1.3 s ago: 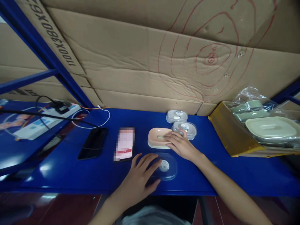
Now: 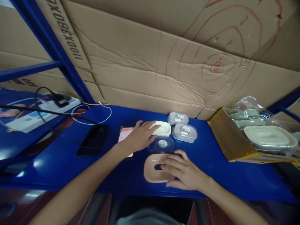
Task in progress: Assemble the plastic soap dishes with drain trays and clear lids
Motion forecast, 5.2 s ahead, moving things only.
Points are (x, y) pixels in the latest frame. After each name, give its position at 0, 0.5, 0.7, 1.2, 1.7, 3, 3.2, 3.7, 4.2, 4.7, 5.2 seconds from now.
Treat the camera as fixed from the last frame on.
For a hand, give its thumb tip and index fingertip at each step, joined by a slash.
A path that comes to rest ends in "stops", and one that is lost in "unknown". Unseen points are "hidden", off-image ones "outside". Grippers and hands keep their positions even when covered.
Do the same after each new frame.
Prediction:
peach drain tray: (160, 168) (161, 167) (161, 167) (161, 167) (161, 167) (167, 161) (177, 141) (166, 145) stops
cream soap dish base: (160, 129) (155, 124) (152, 125) (147, 125) (161, 137) (160, 142) (159, 143) (157, 149) hidden hidden hidden
clear lid with sticker: (161, 145) (162, 141) (163, 140) (165, 136) (163, 126) (161, 126) (161, 126) (161, 126) (161, 126) (161, 127) (163, 130)
left hand: (155, 134)/(160, 127) (151, 131)/(149, 127) (147, 133)/(145, 129) (141, 135)/(136, 132) (154, 148)/(151, 143) (151, 150)/(156, 140) (153, 151)/(159, 137) (155, 154)/(162, 132) (158, 158)/(163, 139) (157, 133)/(162, 120) (162, 138)/(160, 126)
right hand: (165, 185)/(161, 168) (170, 149)/(164, 143) (169, 149)/(165, 141) (169, 148)/(167, 137) (179, 138)/(169, 133) (176, 172)/(169, 157) (181, 154)/(178, 141) (171, 158)/(168, 146) (169, 160)/(163, 147) (169, 157)/(166, 141) (169, 155)/(172, 134)

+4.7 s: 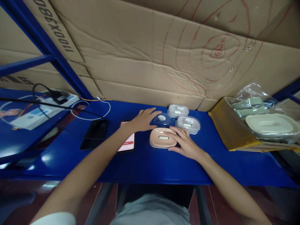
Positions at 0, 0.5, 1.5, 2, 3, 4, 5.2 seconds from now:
peach drain tray: (163, 137) (163, 138) (165, 134) (155, 116) (152, 111) stops
clear lid with sticker: (160, 119) (162, 123) (165, 131) (156, 114) (152, 108) stops
gray drain tray: (188, 125) (188, 125) (188, 125) (188, 125) (175, 137) (169, 136) (164, 128)
clear lid with sticker: (188, 122) (188, 122) (188, 122) (188, 123) (179, 127) (176, 123) (177, 124)
cream soap dish base: hidden hidden hidden hidden (176, 146) (169, 150) (166, 150)
left hand: (156, 126)/(161, 113) (161, 131)/(160, 119) (161, 143)/(164, 129) (152, 120)/(154, 113) (167, 142)/(172, 124) (165, 147)/(167, 140) (160, 138)/(162, 131)
right hand: (169, 149)/(165, 133) (169, 146)/(171, 126) (170, 144)/(166, 130) (192, 123)/(192, 115) (180, 132)/(179, 123) (181, 130)/(179, 122) (166, 166)/(164, 159)

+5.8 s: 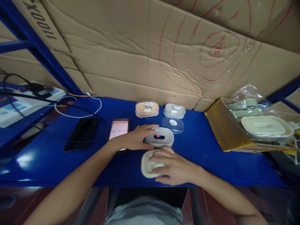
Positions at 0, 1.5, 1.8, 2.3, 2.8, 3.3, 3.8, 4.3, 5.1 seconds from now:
gray drain tray: (159, 137) (159, 134) (157, 142) (154, 145) (154, 145) (156, 147) stops
clear lid with sticker: (173, 124) (173, 124) (173, 124) (173, 124) (173, 124) (173, 124) (173, 124) (173, 123) (160, 136)
cream soap dish base: (157, 164) (157, 160) (152, 154) (152, 156) (154, 156) (157, 159) stops
left hand: (154, 148)/(159, 138) (146, 168)/(155, 149) (146, 156)/(146, 135) (145, 155)/(147, 140) (146, 155)/(147, 145) (147, 158)/(149, 146) (149, 158)/(151, 147) (149, 157)/(153, 148) (147, 155)/(153, 149)
right hand: (156, 180)/(153, 174) (165, 145)/(162, 133) (166, 151)/(162, 138) (165, 154)/(159, 145) (164, 155)/(159, 144) (175, 133)/(174, 121) (173, 135)/(172, 123) (174, 132)/(173, 123) (165, 145)/(162, 132)

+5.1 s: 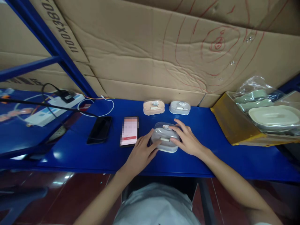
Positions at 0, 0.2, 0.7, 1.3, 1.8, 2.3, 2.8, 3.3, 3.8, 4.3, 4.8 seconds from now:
gray drain tray: (165, 139) (165, 140) (164, 140) (162, 139) (163, 123) (157, 118) stops
clear lid with sticker: (166, 129) (166, 131) (165, 134) (163, 136) (163, 120) (157, 116) (155, 114) stops
gray drain tray: (180, 108) (180, 108) (180, 108) (180, 108) (180, 108) (183, 113) (180, 129) (177, 134) (176, 131) (183, 124) (182, 125)
clear lid with sticker: (180, 106) (180, 106) (180, 106) (180, 106) (180, 106) (183, 111) (182, 121) (183, 114) stops
left hand: (156, 148)/(161, 142) (155, 147)/(160, 142) (156, 147)/(155, 133) (156, 147)/(157, 135) (156, 128)/(156, 122) (156, 122)/(150, 116) (170, 136)/(174, 128) (171, 142)/(174, 134) (170, 138)/(173, 129) (168, 147)/(169, 147) (169, 152)/(175, 137)
right hand: (171, 138)/(169, 127) (170, 141)/(168, 128) (168, 145)/(167, 130) (168, 149)/(163, 134) (183, 122)/(183, 111) (183, 120)/(186, 110) (188, 125)/(186, 117) (185, 124)/(183, 119) (177, 141)/(173, 133) (182, 131)/(180, 124) (182, 132)/(181, 120)

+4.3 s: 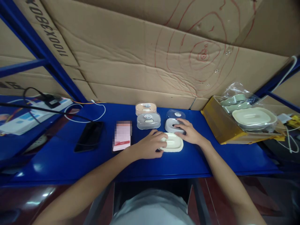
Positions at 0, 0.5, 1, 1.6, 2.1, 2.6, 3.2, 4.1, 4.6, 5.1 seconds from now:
gray drain tray: (149, 121) (149, 121) (149, 121) (149, 121) (149, 121) (149, 121) (149, 121) (151, 128) (157, 136) (159, 138)
clear lid with sticker: (149, 118) (149, 118) (149, 118) (149, 118) (149, 118) (149, 118) (149, 118) (151, 125) (157, 133) (159, 134)
gray drain tray: (176, 126) (175, 127) (169, 132) (167, 134) (167, 137) (166, 135) (166, 135) (177, 129) (180, 125) (175, 115)
clear lid with sticker: (176, 114) (176, 114) (176, 114) (176, 116) (179, 120) (176, 126) (166, 132) (177, 127) (181, 122) (176, 112)
left hand: (162, 150)/(163, 150) (163, 155)/(169, 139) (162, 142)/(165, 126) (163, 142)/(164, 129) (162, 144)/(165, 127) (162, 143)/(163, 124) (163, 145)/(165, 126) (152, 135)/(154, 125) (154, 145)/(160, 133) (159, 144)/(162, 132)
right hand: (175, 133)/(173, 127) (176, 134)/(174, 123) (172, 140)/(169, 127) (178, 126)/(175, 118) (180, 126)/(180, 119) (178, 131)/(176, 123) (172, 143)/(167, 132) (180, 135)/(179, 126) (183, 128)/(181, 121) (180, 124)/(178, 116)

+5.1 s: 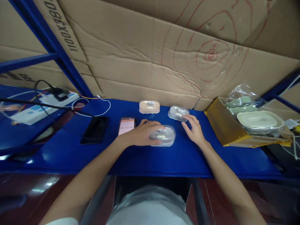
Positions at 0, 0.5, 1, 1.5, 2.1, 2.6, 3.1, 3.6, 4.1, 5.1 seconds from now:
gray drain tray: (162, 136) (161, 137) (164, 140) (164, 131) (160, 131) (160, 132) (160, 132) (162, 131) (166, 121) (164, 130)
clear lid with sticker: (162, 132) (155, 119) (153, 122) (155, 119) stops
cream soap dish base: hidden hidden (162, 150) (162, 150) (165, 148) (165, 155) (162, 156) (162, 152) (161, 142) (164, 139)
left hand: (161, 142)/(165, 131) (154, 127)/(155, 117) (154, 128)/(154, 119) (152, 120)/(155, 117) (163, 158)/(163, 154) (161, 168)/(166, 155) (158, 169)/(163, 155) (155, 162)/(155, 144) (154, 151)/(151, 135) (158, 141)/(156, 121)
right hand: (183, 123)/(181, 115) (168, 148)/(163, 138) (170, 149)/(166, 143) (170, 138)/(167, 132) (169, 136)/(168, 132) (172, 134)/(169, 130) (170, 140)/(166, 133) (170, 138)/(167, 133) (176, 129)/(173, 126) (172, 138)/(171, 133)

